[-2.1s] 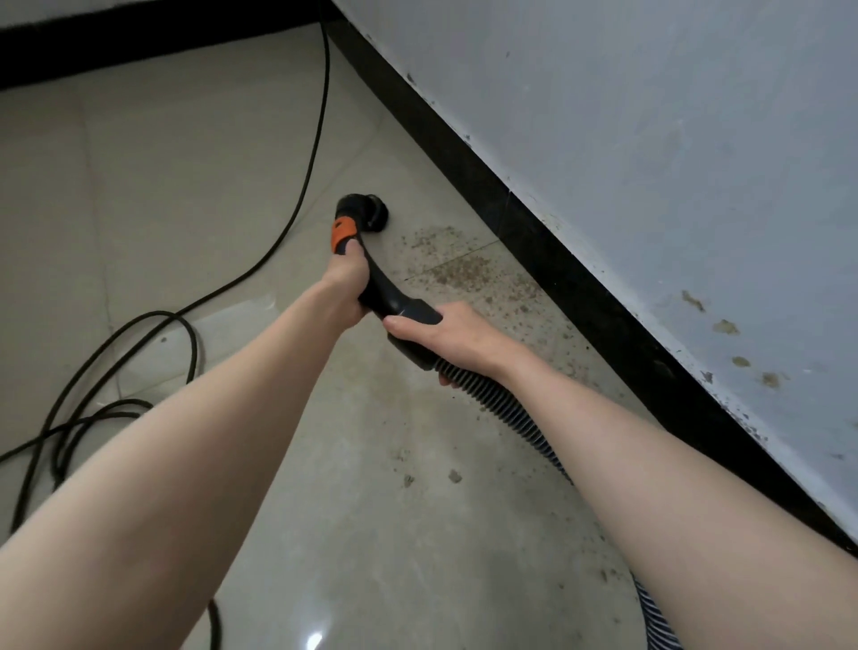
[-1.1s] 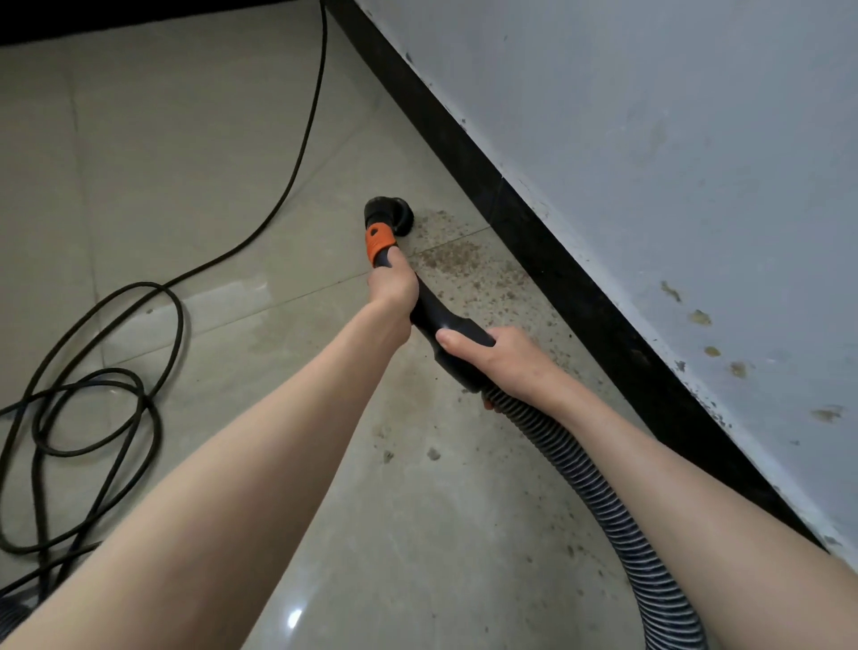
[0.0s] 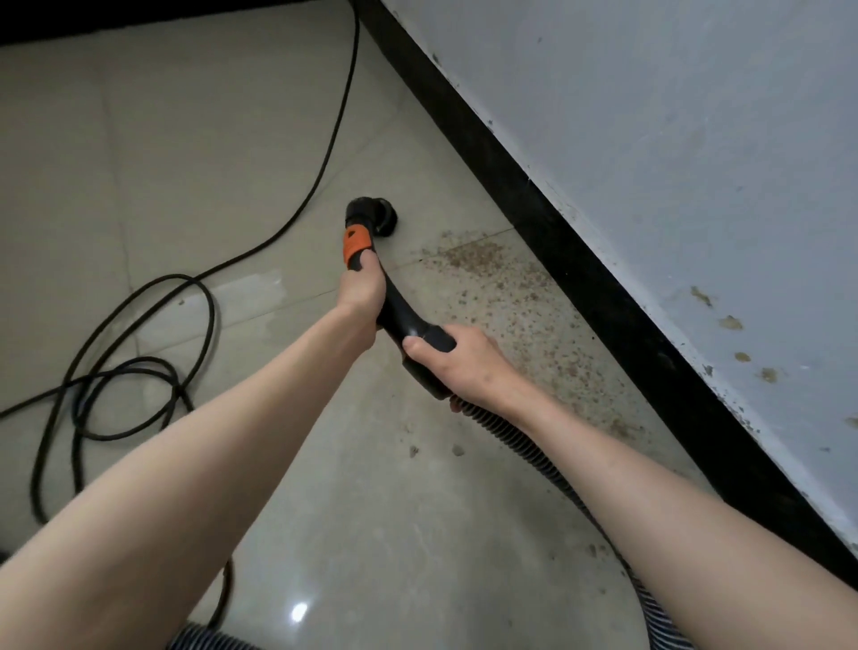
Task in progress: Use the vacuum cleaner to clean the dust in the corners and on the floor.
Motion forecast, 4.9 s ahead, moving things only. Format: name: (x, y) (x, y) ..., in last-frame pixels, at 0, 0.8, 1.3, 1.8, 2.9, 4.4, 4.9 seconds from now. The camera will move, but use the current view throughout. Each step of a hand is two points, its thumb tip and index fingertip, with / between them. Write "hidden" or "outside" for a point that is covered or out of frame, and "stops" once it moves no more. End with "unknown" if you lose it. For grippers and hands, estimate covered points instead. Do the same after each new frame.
black vacuum hose handle with orange collar and brush nozzle: (397, 314) (421, 372) (477, 334) (535, 323) (347, 470) outside (443, 582)
left hand: (365, 242)/(369, 274) (377, 303)/(384, 327) (444, 272)/(444, 299) (513, 261)/(508, 289) (303, 380)/(308, 404) (515, 596)/(507, 597) (422, 481)/(420, 486)
right hand: (403, 342)/(417, 362) (432, 404)/(453, 431) (487, 358)/(500, 391) (544, 346)/(553, 375) (359, 532)/(393, 543) outside outside

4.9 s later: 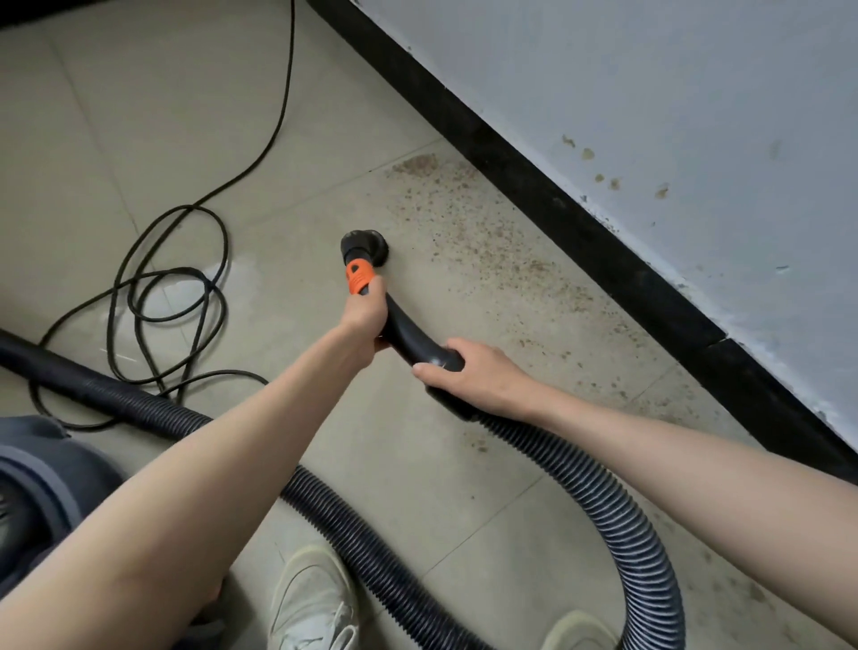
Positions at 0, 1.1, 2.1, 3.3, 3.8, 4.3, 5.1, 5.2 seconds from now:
black vacuum hose handle with orange collar and brush nozzle: (404, 332) (399, 265) (463, 205) (461, 233) (481, 221) (459, 220) (467, 271) (472, 262)
left hand: (382, 282)/(384, 294) (362, 217)/(365, 241) (443, 154)/(441, 184) (430, 182)/(430, 210) (462, 168)/(458, 196) (437, 168)/(432, 192) (432, 218)/(426, 246) (438, 206)/(431, 235)
right hand: (411, 363)/(439, 374) (413, 282)/(432, 298) (469, 221)/(483, 243) (472, 252)/(486, 273) (489, 236)/(504, 261) (468, 234)/(479, 259) (483, 291)/(495, 313) (484, 280)/(496, 304)

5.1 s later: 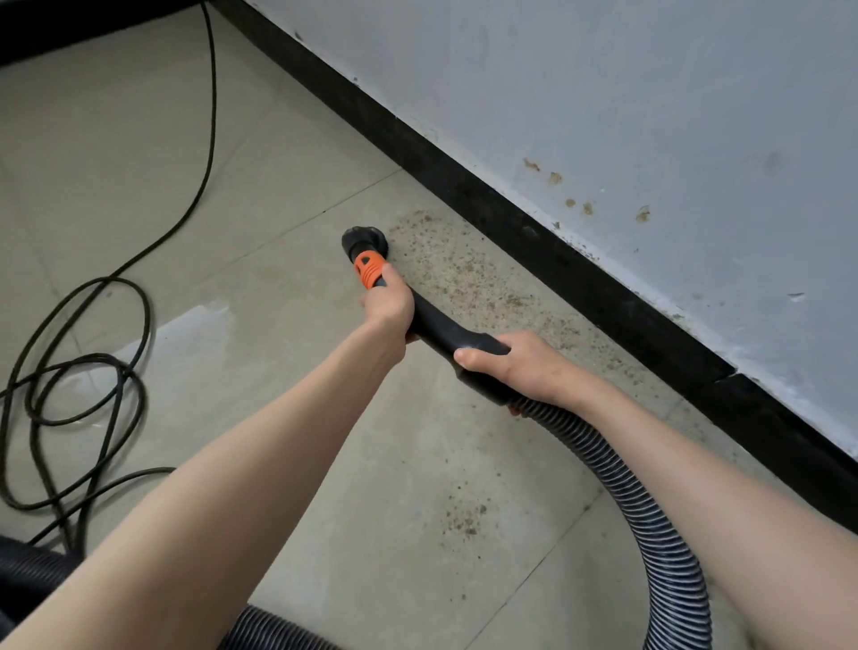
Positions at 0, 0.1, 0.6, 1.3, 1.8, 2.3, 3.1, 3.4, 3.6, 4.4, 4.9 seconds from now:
black vacuum hose handle with orange collar and brush nozzle: (432, 323) (437, 312) (448, 266) (452, 289) (426, 321) (410, 376) (479, 330) (482, 307) (486, 311) (479, 344) (451, 365)
left hand: (386, 265)/(385, 294) (392, 251)/(390, 280) (426, 204)/(431, 242) (437, 219)/(442, 257) (411, 252)/(410, 279) (371, 305)/(381, 329) (442, 264)/(446, 292) (460, 242)/(464, 277) (467, 244)/(470, 275) (459, 268)/(461, 297) (431, 290)/(432, 311)
right hand: (449, 351)/(467, 373) (449, 336)/(468, 361) (457, 291)/(476, 317) (455, 318)/(475, 347) (431, 352)/(450, 384) (424, 419)/(453, 439) (497, 357)/(515, 388) (497, 338)/(518, 369) (496, 341)/(517, 375) (490, 376)/(509, 419) (464, 405)/(485, 446)

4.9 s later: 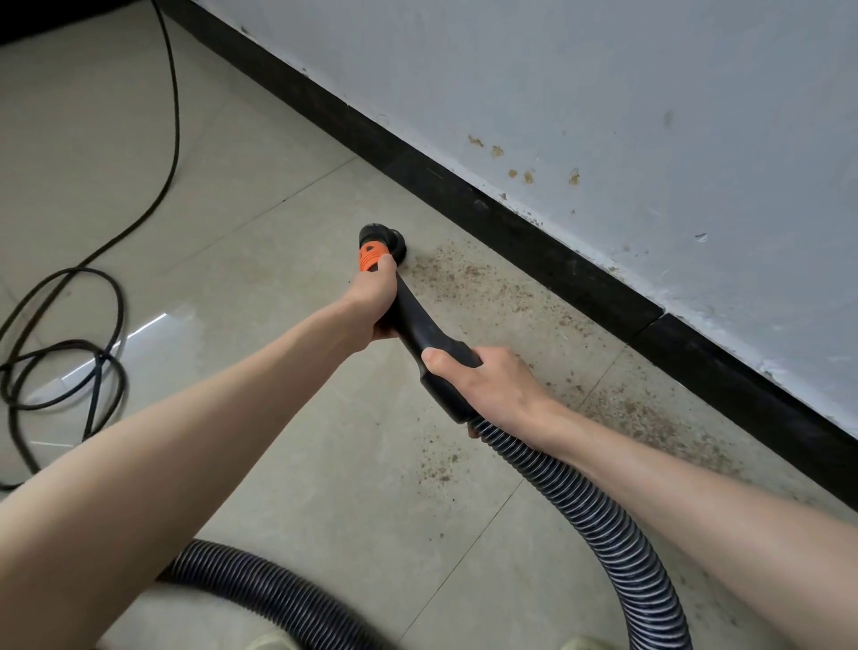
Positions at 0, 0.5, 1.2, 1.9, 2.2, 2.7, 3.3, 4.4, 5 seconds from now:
black vacuum hose handle with orange collar and brush nozzle: (412, 322) (405, 330) (389, 370) (431, 323) (449, 307) (488, 295) (537, 313) (500, 373) (432, 431)
left hand: (390, 258)/(393, 280) (379, 266)/(385, 291) (354, 311)/(367, 337) (403, 268)/(411, 298) (427, 254)/(427, 281) (469, 243)/(473, 267) (526, 257)/(520, 279) (474, 310)/(469, 332) (412, 366)/(410, 386)
right hand: (422, 347)/(445, 386) (414, 359)/(443, 396) (381, 394)/(427, 408) (419, 333)/(455, 366) (438, 311)/(468, 348) (482, 300)/(492, 343) (533, 316)/(522, 365) (497, 383)/(499, 445) (434, 468)/(475, 497)

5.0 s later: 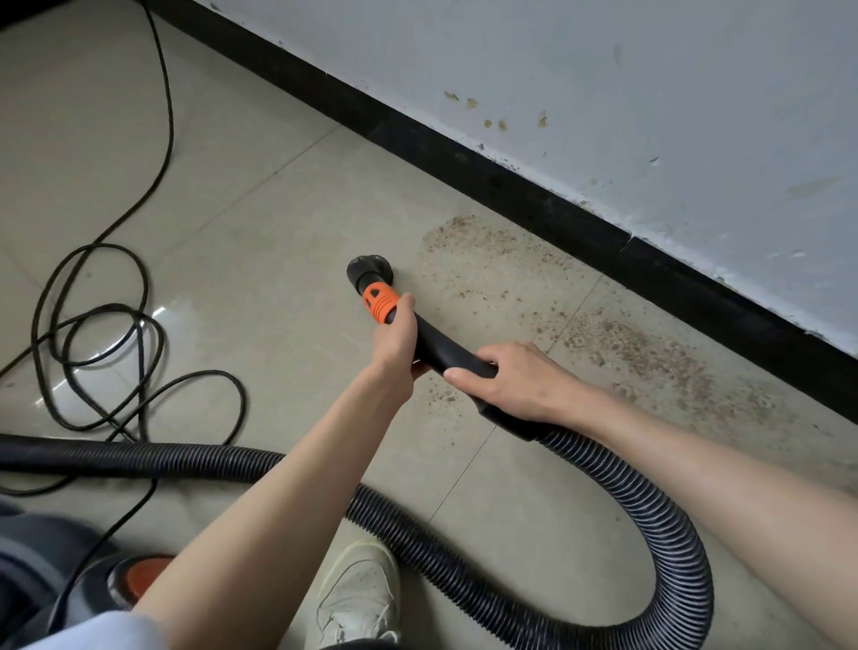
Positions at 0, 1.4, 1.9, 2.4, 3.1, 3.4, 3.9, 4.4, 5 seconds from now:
black vacuum hose handle with orange collar and brush nozzle: (437, 347) (482, 277) (472, 256) (496, 253) (443, 344) (469, 360) (501, 305) (501, 288) (451, 385)
left hand: (414, 297)/(414, 319) (467, 234)/(467, 257) (468, 214)/(463, 234) (487, 208)/(485, 231) (417, 288)/(421, 309) (441, 305)/(446, 325) (481, 254)/(484, 281) (489, 234)/(483, 263) (419, 333)/(415, 342)
right hand: (442, 366)/(477, 390) (483, 287)/(512, 319) (468, 263)/(496, 294) (494, 258)/(515, 302) (450, 362)/(495, 381) (477, 376)/(525, 398) (506, 316)/(540, 346) (503, 299)/(533, 329) (467, 410)/(506, 426)

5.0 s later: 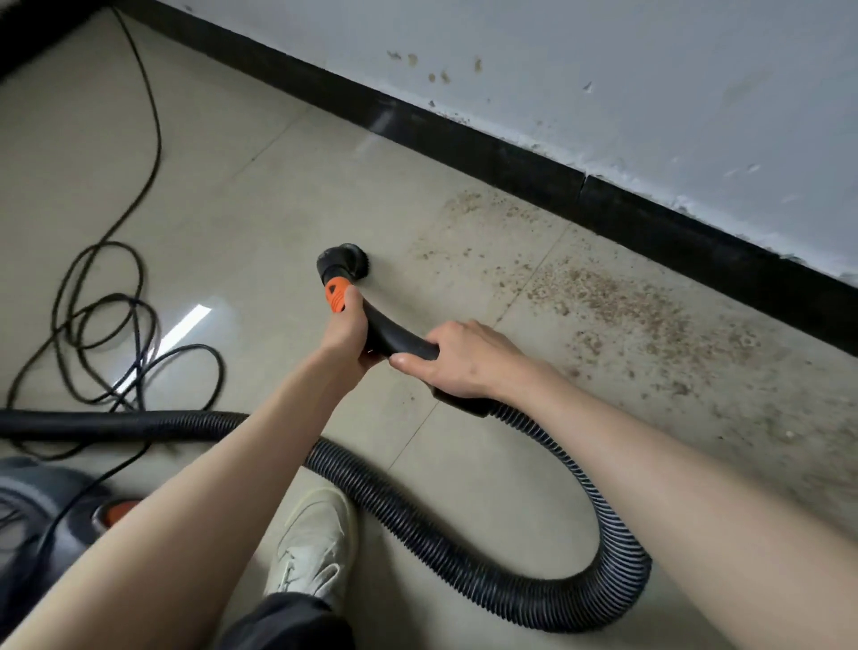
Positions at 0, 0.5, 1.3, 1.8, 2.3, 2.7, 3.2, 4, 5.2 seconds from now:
black vacuum hose handle with orange collar and brush nozzle: (386, 335) (393, 392) (420, 339) (453, 283) (477, 259) (493, 267) (451, 271) (437, 307) (471, 318)
left hand: (359, 289)/(364, 301) (361, 330)/(382, 354) (397, 278)/(415, 312) (435, 226)/(449, 264) (469, 203)/(475, 234) (487, 210)/(489, 242) (439, 208)/(439, 238) (428, 241)/(433, 272) (466, 250)/(473, 290)
right hand: (385, 353)/(431, 368) (399, 416)/(456, 441) (422, 360)/(463, 389) (456, 296)/(490, 331) (477, 271)/(499, 310) (492, 282)/(515, 324) (454, 284)/(482, 325) (434, 324)/(468, 361) (465, 339)/(490, 367)

